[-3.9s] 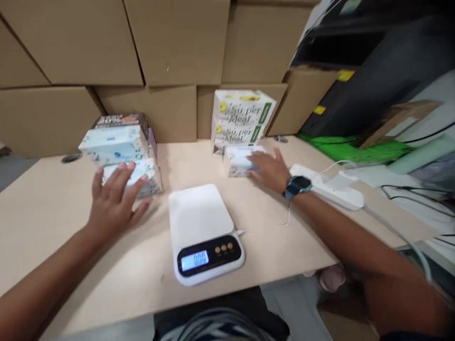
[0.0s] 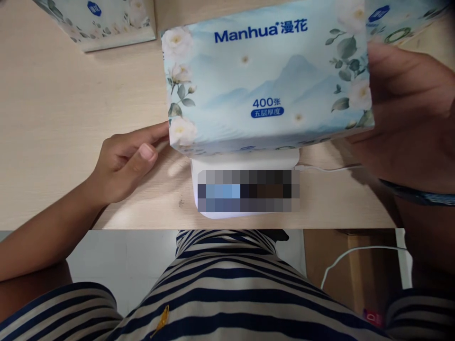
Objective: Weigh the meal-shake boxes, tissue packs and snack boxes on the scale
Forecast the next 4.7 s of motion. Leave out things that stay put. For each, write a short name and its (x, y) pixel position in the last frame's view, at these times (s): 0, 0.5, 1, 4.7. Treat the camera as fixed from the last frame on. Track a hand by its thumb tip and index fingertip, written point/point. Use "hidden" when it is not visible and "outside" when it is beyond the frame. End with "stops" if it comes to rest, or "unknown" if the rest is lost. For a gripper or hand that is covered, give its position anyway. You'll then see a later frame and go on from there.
left hand: (140, 150)/(174, 133) (152, 149)/(171, 132) (156, 149)/(176, 137) unknown

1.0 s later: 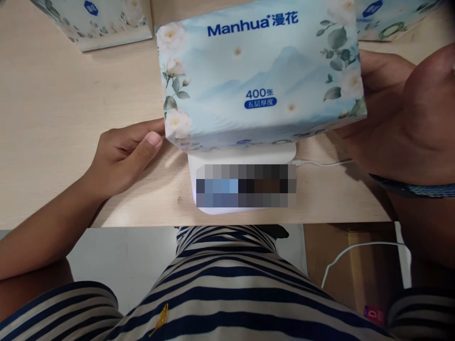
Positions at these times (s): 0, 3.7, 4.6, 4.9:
right hand: (442, 45)/(315, 66) (313, 168)/outside outside outside

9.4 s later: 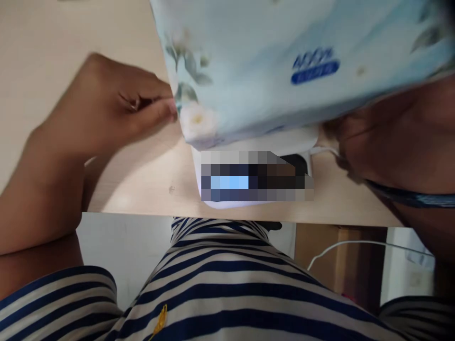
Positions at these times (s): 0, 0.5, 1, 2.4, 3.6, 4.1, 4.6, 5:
blue floral Manhua tissue pack: (291, 62) (288, 35) (279, 26) hidden hidden hidden hidden hidden
blue floral Manhua tissue pack: outside outside outside outside hidden outside (277, 85) (276, 85)
left hand: (160, 96)/(148, 114) (169, 105)/(142, 131) (165, 83)/(137, 112) unknown

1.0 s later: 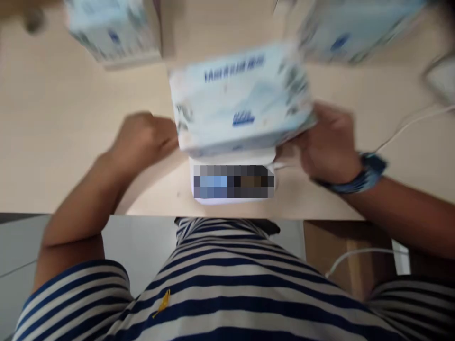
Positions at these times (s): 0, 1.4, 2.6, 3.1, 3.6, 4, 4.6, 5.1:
blue floral Manhua tissue pack: (242, 102) (321, 38) (350, 66) stops
blue floral Manhua tissue pack: (117, 30) (117, 30) hidden (157, 61) (252, 125) (248, 127) (238, 123) (242, 124)
left hand: (181, 130)/(161, 145) (196, 145)/(228, 6) (89, 67)/(78, 55) (81, 115)/(61, 85) (170, 161)/(172, 99) (170, 156)/(171, 103) (153, 147)/(161, 100) (156, 152)/(162, 101)
right hand: (303, 95)/(285, 126) (303, 139)/(406, 6) unknown

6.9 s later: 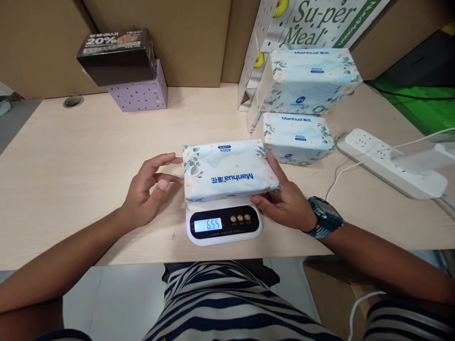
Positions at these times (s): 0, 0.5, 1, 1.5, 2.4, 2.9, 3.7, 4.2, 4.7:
blue floral Manhua tissue pack: (230, 170) (230, 170) (230, 170) (229, 168) (227, 170) (226, 170) (227, 170) (226, 170) (299, 132)
left hand: (169, 186)/(175, 156) (170, 188)/(176, 156) (170, 188)/(175, 157) (185, 207)/(180, 155) (190, 206)/(182, 157) (187, 202)/(177, 161) (187, 203)/(178, 164) (187, 204)/(176, 168) (228, 182)/(214, 115)
right hand: (248, 198)/(262, 147) (248, 199)/(260, 149) (248, 198)/(258, 151) (248, 196)/(263, 150) (246, 195)/(263, 148) (246, 193)/(262, 149) (246, 195)/(262, 149) (246, 194)/(260, 148) (293, 174)/(383, 117)

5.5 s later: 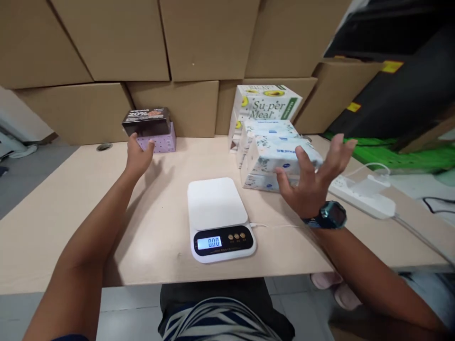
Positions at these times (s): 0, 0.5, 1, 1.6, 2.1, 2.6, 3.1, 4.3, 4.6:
dark brown BUJI snack box: (147, 121) (145, 123) (144, 112) (222, 197) (219, 202) (224, 204) (223, 200) (224, 202) (223, 196)
left hand: (156, 140)/(139, 130) (141, 136)/(119, 128) (131, 132)/(110, 111) (175, 235)/(190, 221) (178, 220)/(181, 179) (192, 262)/(179, 178) (187, 257)/(179, 174) (186, 259)/(176, 174) (189, 249)/(177, 171)

